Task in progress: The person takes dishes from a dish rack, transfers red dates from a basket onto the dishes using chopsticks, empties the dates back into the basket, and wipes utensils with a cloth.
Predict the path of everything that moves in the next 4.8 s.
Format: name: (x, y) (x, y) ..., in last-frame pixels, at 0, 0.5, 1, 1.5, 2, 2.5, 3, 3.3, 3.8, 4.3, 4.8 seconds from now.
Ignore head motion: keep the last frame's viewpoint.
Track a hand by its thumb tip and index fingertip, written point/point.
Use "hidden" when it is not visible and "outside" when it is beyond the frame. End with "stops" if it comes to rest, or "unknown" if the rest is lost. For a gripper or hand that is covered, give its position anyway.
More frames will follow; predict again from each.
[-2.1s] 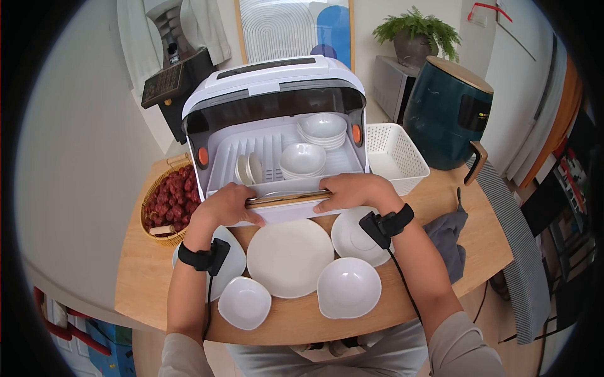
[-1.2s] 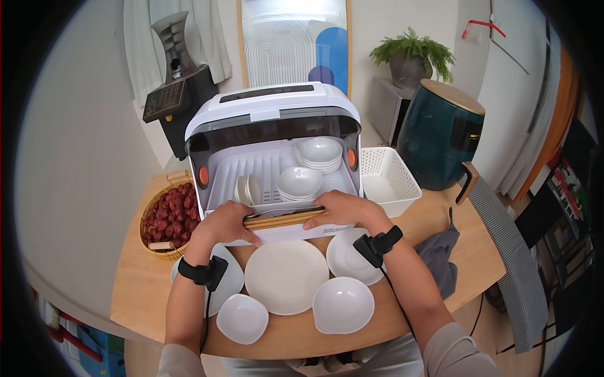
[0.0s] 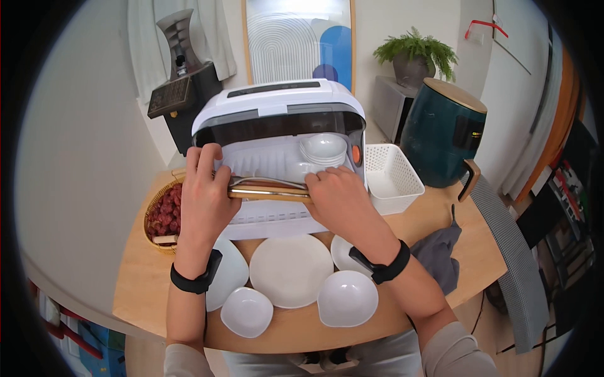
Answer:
bundle of wooden chopsticks and metal forks: (271, 191) (277, 186) (286, 184) (311, 191) (317, 208) (315, 198) (317, 196) (320, 195) (309, 198) (304, 203) (300, 209)
left hand: (226, 188)/(222, 181) (250, 198)/(235, 151) (248, 176)/(241, 171) (266, 189)/(259, 180) (265, 220)/(294, 211) (296, 245)/(301, 222) (286, 241)/(288, 219) (290, 231)/(288, 213) (280, 218)/(270, 209) (267, 217)/(266, 206) (248, 214)/(246, 205)
right hand: (315, 193)/(319, 194) (316, 197)/(324, 183) (332, 186)/(334, 174) (329, 185)/(329, 174) (327, 187)/(330, 192) (349, 169)/(340, 137) (356, 128)/(325, 142) (365, 137)/(328, 133) (380, 135)/(336, 134) (405, 118)/(338, 152) (362, 163)/(324, 188)

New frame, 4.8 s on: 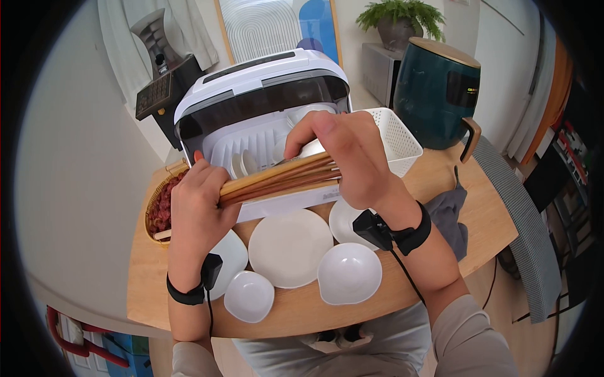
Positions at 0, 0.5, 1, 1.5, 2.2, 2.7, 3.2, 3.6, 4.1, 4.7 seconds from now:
bundle of wooden chopsticks and metal forks: (274, 181) (270, 181) (264, 202) (334, 101) (382, 133) (379, 148) (384, 152) (382, 159) stops
pair of wooden chopsticks: hidden hidden hidden hidden hidden hidden hidden (405, 87) (220, 308) (165, 294)
left hand: (230, 195)/(225, 186) (237, 201)/(230, 192) (238, 205)/(233, 202) (203, 188)/(175, 152) (216, 199)/(203, 186) (217, 205)/(204, 202) (220, 206)/(206, 208) (224, 205)/(206, 200) (250, 250)/(261, 218) (134, 206)/(129, 196)
right hand: (324, 118)/(297, 155) (314, 131)/(292, 151) (291, 212)/(294, 188) (380, 125)/(392, 120) (401, 148)/(412, 143) (396, 154)/(404, 146) (395, 140)/(399, 135) (419, 104)/(422, 104) (287, 261)/(254, 200) (182, 350)/(183, 302)

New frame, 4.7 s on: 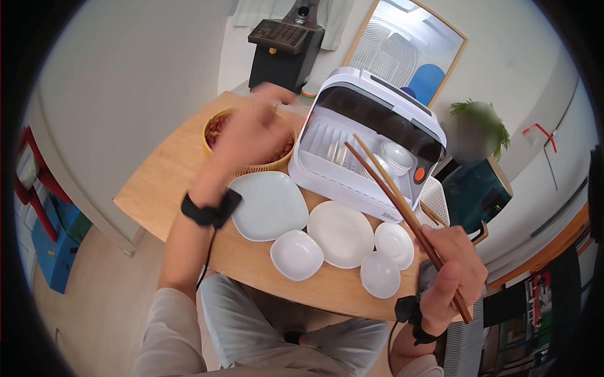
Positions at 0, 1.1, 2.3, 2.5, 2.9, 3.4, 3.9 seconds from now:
pair of wooden chopsticks: (408, 219) (272, 146) (289, 139) (282, 139) (276, 140) (268, 139) (277, 134)
left hand: (294, 117)/(292, 105) (209, 117)/(207, 123) (212, 122)/(208, 126) (219, 128)/(212, 119) (223, 132)/(226, 133) (228, 136)/(230, 135) (209, 121)/(208, 117)
right hand: (435, 256)/(424, 229) (267, 145)/(270, 143) (279, 140)/(279, 138) (274, 139)/(275, 137) (269, 138)/(271, 136) (265, 136)/(267, 134) (275, 133)/(277, 130)

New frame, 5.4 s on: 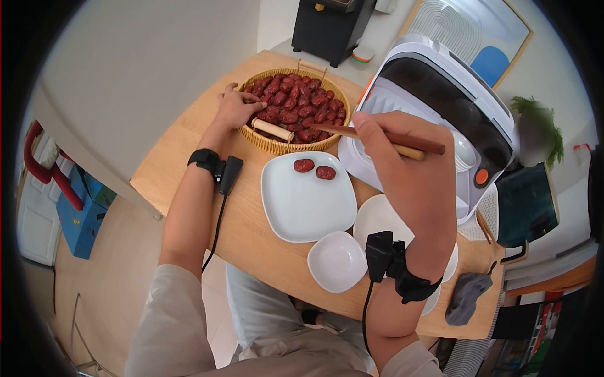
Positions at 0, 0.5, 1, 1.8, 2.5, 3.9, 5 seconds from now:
pair of wooden chopsticks: (373, 135) (380, 123) (365, 106) (347, 147) (338, 121) (453, 213) (360, 120)
red date: hidden hidden (296, 81) (300, 173) (292, 171) stops
red date: hidden hidden hidden hidden hidden (394, 204) (416, 225)
left hand: (263, 104)/(257, 99) (260, 83)/(261, 78) (270, 82)/(284, 86) (236, 86)/(238, 85) (250, 89)/(253, 85) (243, 88)/(240, 81) (247, 89)/(243, 83)
right hand: (360, 121)/(359, 128) (369, 108)/(366, 116) (360, 98)/(354, 91) (337, 155)/(348, 166) (331, 113)/(337, 130) (455, 199)/(457, 204) (351, 115)/(365, 138)

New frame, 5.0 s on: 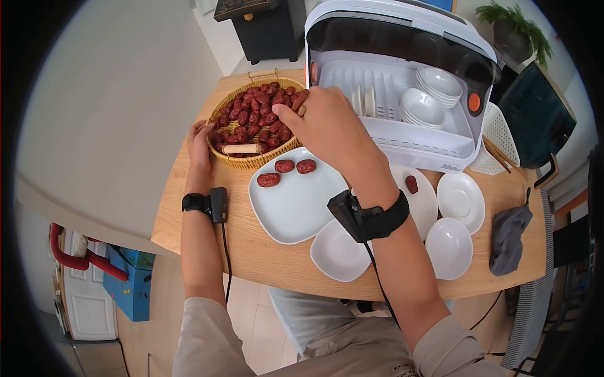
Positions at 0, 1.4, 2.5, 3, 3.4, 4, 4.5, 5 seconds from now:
pair of wooden chopsticks: (293, 107) (311, 106) (276, 121) (280, 120) (297, 105) (423, 125) (416, 126) (297, 97)
red date: hidden hidden hidden hidden (285, 136) (362, 145) (382, 199) (382, 199)
right hand: (279, 108)/(308, 121) (289, 114)/(317, 106) (266, 118)/(281, 128) (269, 118)/(296, 129) (284, 106)/(307, 116) (389, 129)/(406, 136) (374, 130)/(392, 126) (280, 101)/(300, 103)

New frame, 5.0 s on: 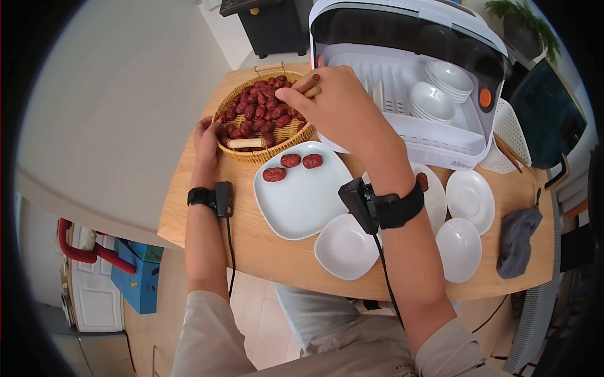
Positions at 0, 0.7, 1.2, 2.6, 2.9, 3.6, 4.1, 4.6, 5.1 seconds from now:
pair of wooden chopsticks: (300, 90) (301, 101) (379, 116) (298, 91) (294, 108) (361, 111) (391, 224) (293, 84) (297, 101)
red date: hidden (287, 123) (306, 127) (351, 234) stops
red date: hidden hidden hidden hidden hidden (269, 135) (330, 254) (316, 254) (316, 254)
right hand: (283, 94)/(303, 96) (292, 102)/(302, 102) (341, 113)/(346, 111) (286, 85)/(301, 101) (283, 105)/(291, 106) (340, 108)/(336, 105) (365, 229)/(378, 232) (280, 75)/(298, 91) (288, 99)/(295, 102)

